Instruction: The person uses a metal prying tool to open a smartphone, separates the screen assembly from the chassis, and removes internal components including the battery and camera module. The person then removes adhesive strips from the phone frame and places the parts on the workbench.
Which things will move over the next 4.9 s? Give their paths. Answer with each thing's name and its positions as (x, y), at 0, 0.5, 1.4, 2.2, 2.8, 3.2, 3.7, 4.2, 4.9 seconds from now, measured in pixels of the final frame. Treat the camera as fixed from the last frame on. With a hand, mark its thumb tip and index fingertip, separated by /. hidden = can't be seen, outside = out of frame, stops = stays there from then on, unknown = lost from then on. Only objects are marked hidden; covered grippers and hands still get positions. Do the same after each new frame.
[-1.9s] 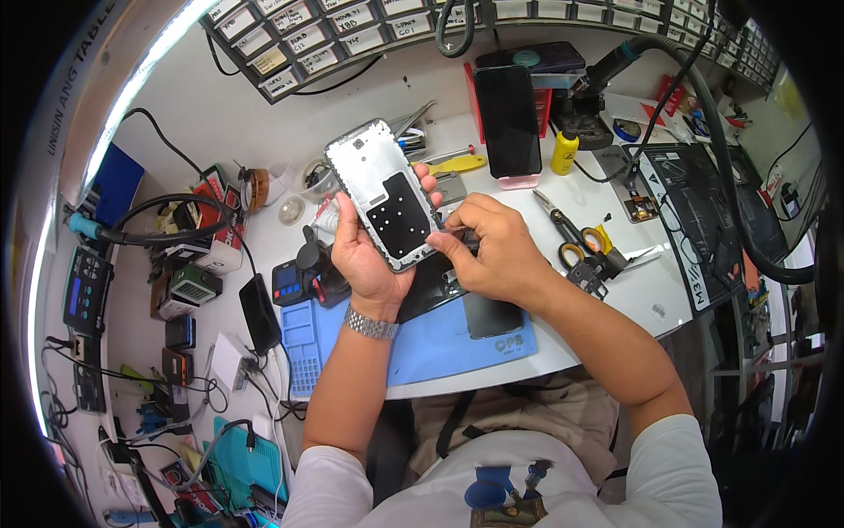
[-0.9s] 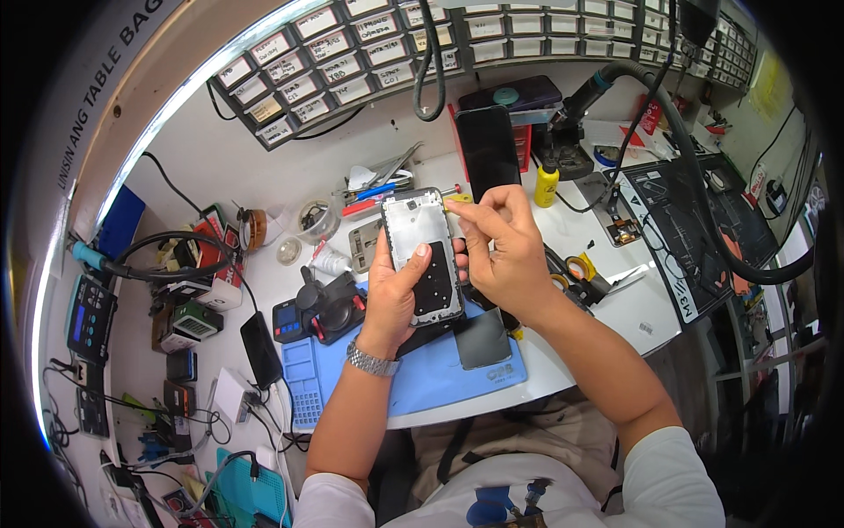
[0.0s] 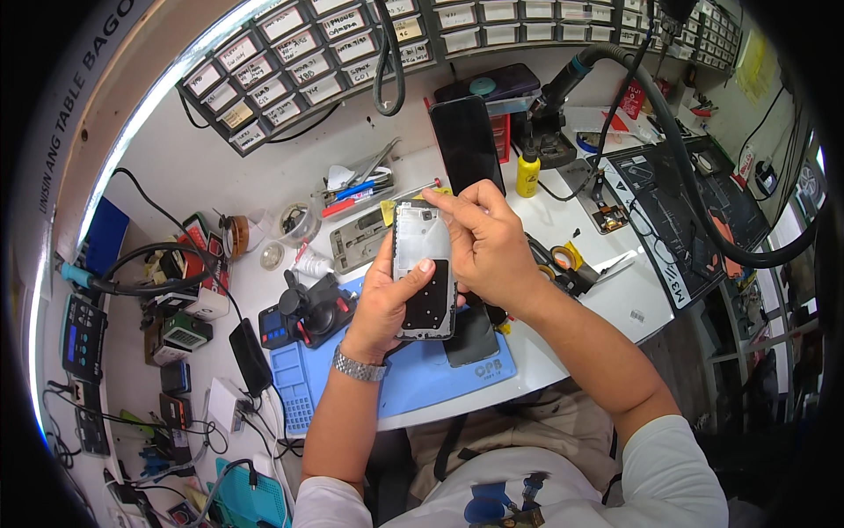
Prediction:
silver and black phone frame: (423, 269) (429, 278) (363, 243) (397, 253) (409, 323) (413, 323) (403, 340) stops
thin metal prying tool: hidden hidden (479, 205) (648, 309) (630, 339) (618, 362) outside hidden hidden
left hand: (431, 257)/(423, 217) (440, 266)/(433, 224) (360, 222)/(367, 205) (407, 248)/(409, 217) (416, 315)/(396, 302) (418, 323)/(381, 319) (519, 511)/(546, 448) outside (492, 420)/(493, 405)
right hand: (449, 223)/(426, 198) (445, 228)/(427, 213) (462, 218)/(447, 204) (639, 308)/(639, 291) (618, 335)/(618, 321) (600, 358)/(598, 346) outside (559, 432)/(558, 411) (550, 364)/(571, 347)

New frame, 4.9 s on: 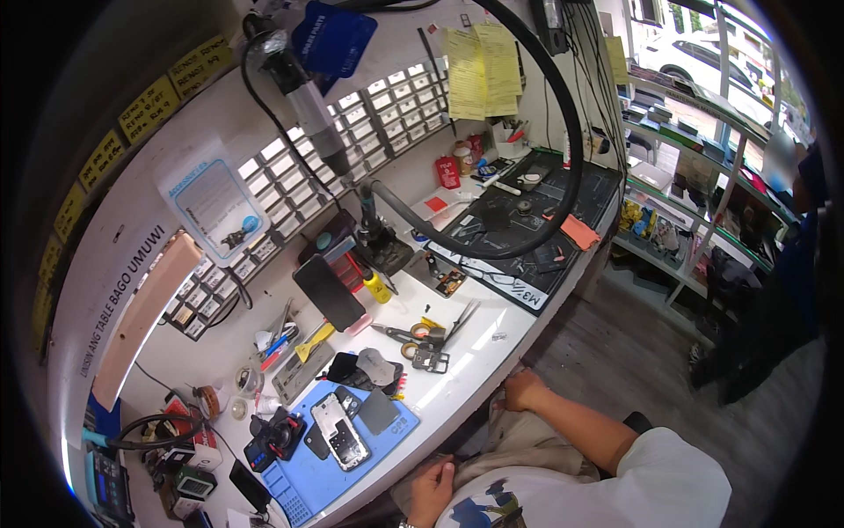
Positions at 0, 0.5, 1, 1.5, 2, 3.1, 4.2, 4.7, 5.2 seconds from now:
left hand: (453, 469)/(451, 459) (429, 476)/(399, 472) (405, 479)/(402, 473) (433, 456)/(423, 449) (419, 461)/(404, 464) (431, 490)/(405, 483) (444, 526)/outside (428, 523)/outside outside
right hand: (494, 408)/(508, 386) (491, 408)/(511, 387) (498, 397)/(508, 374) (484, 387)/(479, 362) (486, 363)/(477, 339) (453, 388)/(447, 369) (500, 467)/(517, 424) (498, 470)/(522, 441) (492, 475)/(514, 447)

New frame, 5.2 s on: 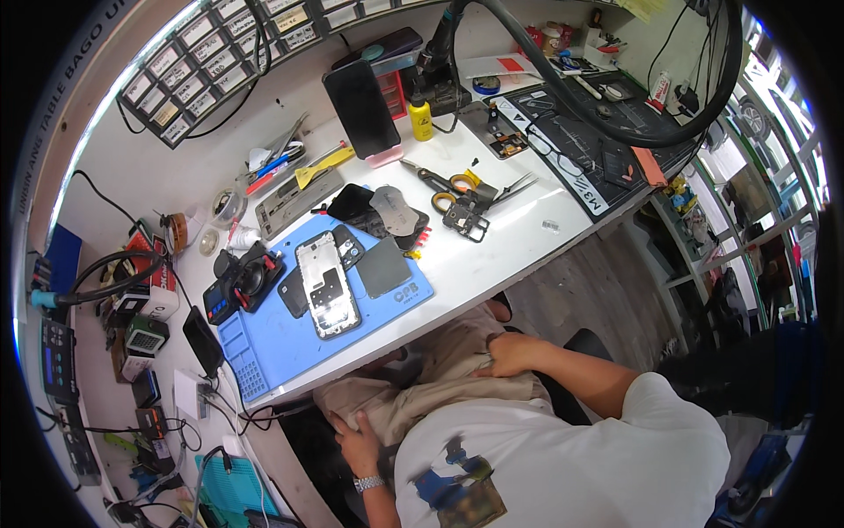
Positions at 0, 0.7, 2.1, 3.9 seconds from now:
thin metal prying tool: hidden hidden (643, 396) (440, 348)
left hand: (362, 414)/(328, 411) (361, 412)/(357, 394) (382, 396)/(333, 347) unknown
right hand: (472, 379)/(500, 354) (469, 378)/(498, 363) (544, 379)/(531, 363) (606, 439)/(596, 413)

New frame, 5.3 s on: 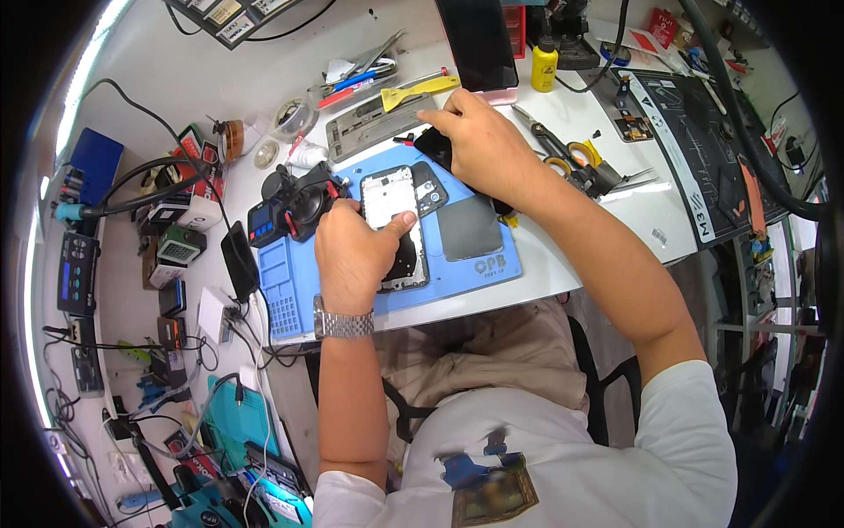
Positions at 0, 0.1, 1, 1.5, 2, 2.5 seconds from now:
silver and black phone frame: (394, 227) (396, 228) (397, 227) (401, 221) (342, 149) (374, 142)
thin metal prying tool: hidden hidden (433, 131) (430, 135) (424, 118) (425, 81)
left hand: (408, 219)/(355, 215) (407, 218)/(357, 217) (405, 216)/(354, 202) (406, 195)/(379, 188) (297, 128)/(330, 101) (361, 125)/(363, 100)
right hand: (456, 142)/(422, 116) (455, 143)/(419, 117) (438, 174)/(434, 167) (438, 176)/(433, 169) (427, 154)/(426, 152) (404, 123)/(414, 117)

